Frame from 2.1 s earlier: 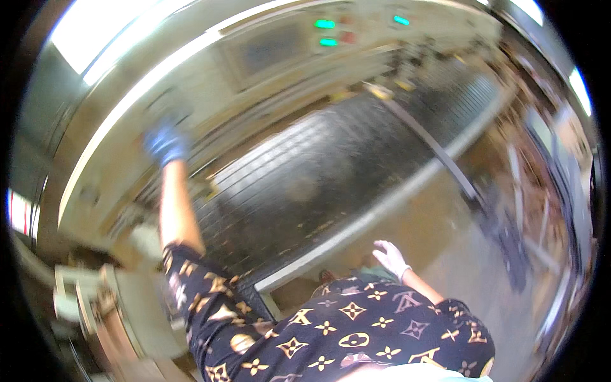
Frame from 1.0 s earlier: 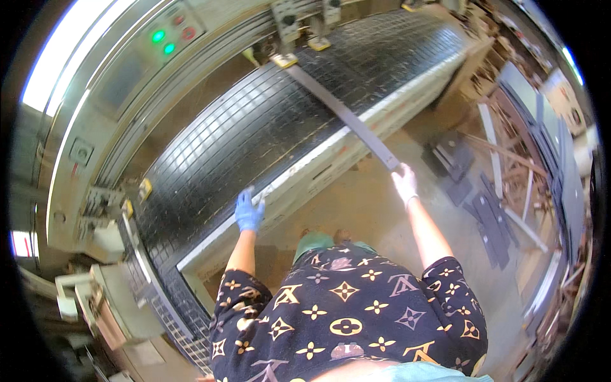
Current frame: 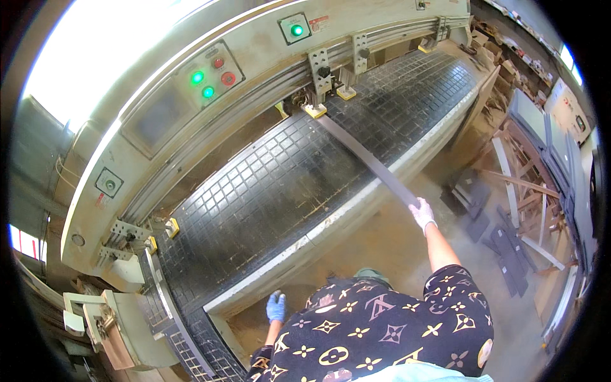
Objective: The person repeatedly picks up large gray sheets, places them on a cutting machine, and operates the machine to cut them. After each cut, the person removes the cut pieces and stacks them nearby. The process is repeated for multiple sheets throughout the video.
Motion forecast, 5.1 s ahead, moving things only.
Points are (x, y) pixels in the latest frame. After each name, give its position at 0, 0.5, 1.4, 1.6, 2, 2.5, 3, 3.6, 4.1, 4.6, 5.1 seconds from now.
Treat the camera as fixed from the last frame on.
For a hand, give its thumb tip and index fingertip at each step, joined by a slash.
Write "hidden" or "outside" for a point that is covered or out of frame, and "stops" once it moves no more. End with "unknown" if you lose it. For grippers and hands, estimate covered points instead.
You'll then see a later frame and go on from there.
long narrow gray strip: (370, 160) (368, 157) (360, 147) (364, 141) (357, 134) (324, 201) stops
left hand: (283, 296)/(279, 292) (287, 312)/(284, 310) (309, 309)/(306, 309) (308, 304)/(305, 304) (310, 300)/(307, 300) (311, 292)/(308, 292) (313, 285)/(310, 286) (294, 363)/(293, 376) outside outside outside
right hand: (410, 207)/(418, 198) (405, 213)/(413, 208) (374, 176)/(372, 162) (369, 164)/(368, 151) (364, 156)/(361, 144) (353, 121)/(352, 111) (311, 43)/(308, 38) (313, 235)/(304, 235) (286, 297)/(280, 295) (319, 249)/(318, 245) (373, 245)/(374, 243)

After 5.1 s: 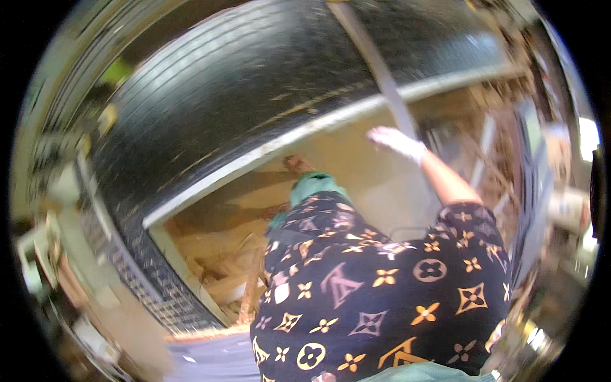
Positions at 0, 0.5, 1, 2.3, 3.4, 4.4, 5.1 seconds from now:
left hand: (237, 306)/(238, 305) (253, 319)/(262, 319) (326, 275)/(321, 276) (336, 296)/(335, 295) (367, 289)/(365, 290) (232, 344)/(230, 359) (261, 346)/(250, 360)
right hand: (373, 138)/(369, 137) (308, 154)/(309, 157) (311, 148)/(312, 150) (369, 149)/(367, 150) (353, 139)/(352, 139) (267, 176)/(266, 174) (159, 289)/(146, 281)

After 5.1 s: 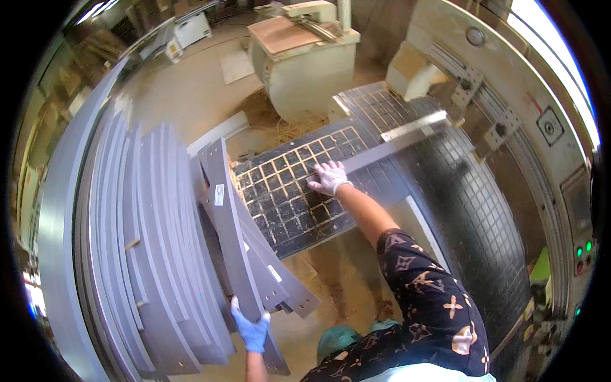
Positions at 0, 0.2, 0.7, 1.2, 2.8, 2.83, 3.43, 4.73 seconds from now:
long narrow gray strip: (377, 153) (394, 176) (472, 229) (473, 233) (460, 315) (462, 320) (475, 322) outside
gray strip with white label: (237, 258) (260, 247) (403, 188) (408, 151) (424, 144) stops
left hand: (267, 313)/(235, 297) (282, 326)/(253, 303) (365, 221)/(361, 189) (377, 179)/(372, 159) (483, 217)/(483, 203) (484, 220)/(484, 209) (537, 152)/(545, 138) (529, 129)/(531, 112)
right hand: (313, 184)/(319, 167) (338, 216)/(346, 211) (458, 313)/(470, 297) (455, 312)/(470, 302) (397, 362)/(405, 369) (398, 364)/(406, 371) (415, 354)/(423, 362) outside

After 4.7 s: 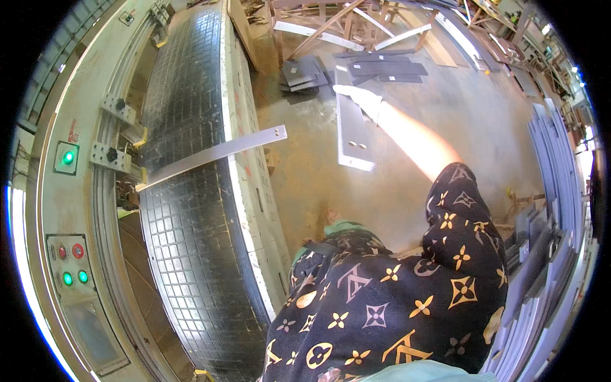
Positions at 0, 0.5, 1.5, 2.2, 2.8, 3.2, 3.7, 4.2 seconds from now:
long narrow gray strip: (215, 153) (215, 153) (219, 162) (276, 21) (264, 9) (257, 8) (243, 6) (228, 7)
left hand: (149, 380)/outside (213, 311)/(199, 322) (298, 238)/(276, 247) (269, 143)/(257, 141) (287, 30)/(269, 26) (274, 28)/(259, 27) (257, 23)/(248, 24) (237, 72)/(227, 80)
right hand: (337, 90)/(336, 99) (349, 118)/(347, 126) (259, 147)/(267, 150) (297, 32)/(299, 40) (272, 15)/(271, 20) (262, 16)/(264, 19) (249, 11)/(251, 13) (238, 12)/(237, 13)

